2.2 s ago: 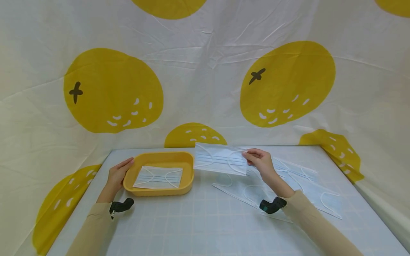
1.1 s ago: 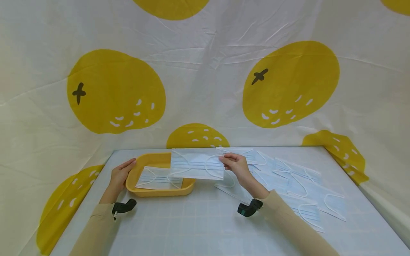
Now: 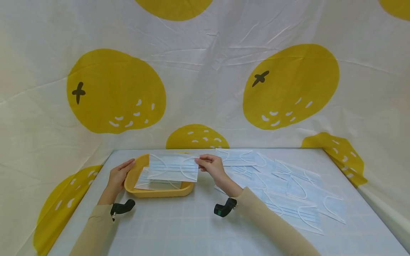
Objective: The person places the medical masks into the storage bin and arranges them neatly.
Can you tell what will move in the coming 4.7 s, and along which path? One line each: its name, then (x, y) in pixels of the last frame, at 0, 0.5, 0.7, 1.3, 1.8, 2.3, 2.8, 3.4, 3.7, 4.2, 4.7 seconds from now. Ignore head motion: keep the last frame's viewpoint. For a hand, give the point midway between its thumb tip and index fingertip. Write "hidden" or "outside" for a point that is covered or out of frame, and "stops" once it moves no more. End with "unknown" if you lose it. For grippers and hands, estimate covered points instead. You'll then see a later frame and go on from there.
light blue medical mask: (173, 168) (169, 169) (166, 169) (160, 172) (159, 172) (156, 173) (156, 176) stops
right hand: (195, 160) (189, 160) (186, 160) (178, 162) (176, 162) (172, 163) (171, 167) (172, 168) (173, 168) stops

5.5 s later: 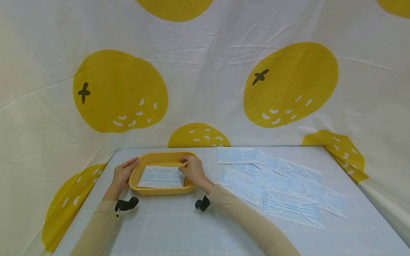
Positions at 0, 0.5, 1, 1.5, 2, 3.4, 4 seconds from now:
right hand: (177, 166) (177, 166) (178, 165) (183, 163) (194, 159) (240, 157) (253, 154)

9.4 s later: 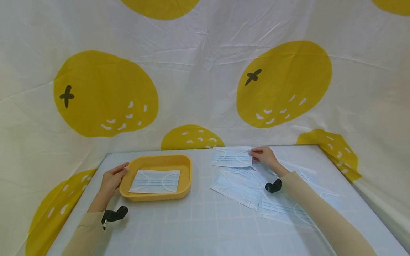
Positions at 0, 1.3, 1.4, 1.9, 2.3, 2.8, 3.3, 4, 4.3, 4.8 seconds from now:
light blue medical mask: (232, 156) (227, 151) (227, 151) (223, 151) (220, 149) (211, 150) (199, 154) (185, 160) (178, 163) (170, 166)
right hand: (250, 153) (249, 150) (249, 149) (246, 149) (243, 149) (234, 150) (222, 152) (207, 156) (200, 157) (192, 160)

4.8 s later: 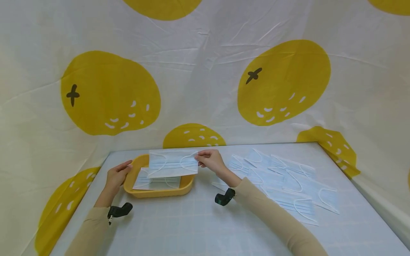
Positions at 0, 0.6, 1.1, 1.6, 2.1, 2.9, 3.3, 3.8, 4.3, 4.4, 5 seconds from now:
light blue medical mask: (173, 164) (166, 166) (161, 170) (158, 171) (157, 172) (156, 174) stops
right hand: (194, 157) (186, 160) (182, 162) (178, 162) (175, 164) (172, 166) (172, 168) stops

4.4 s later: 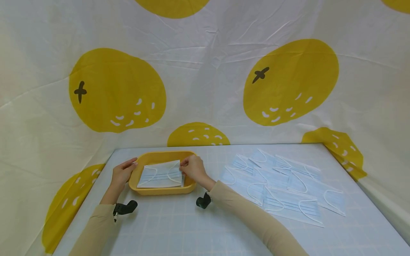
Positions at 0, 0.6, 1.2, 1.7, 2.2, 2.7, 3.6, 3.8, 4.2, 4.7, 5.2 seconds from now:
right hand: (178, 169) (177, 168) (178, 164) (183, 161) (193, 160) (201, 162) (224, 170) (231, 169) (247, 167) (263, 170) (276, 176)

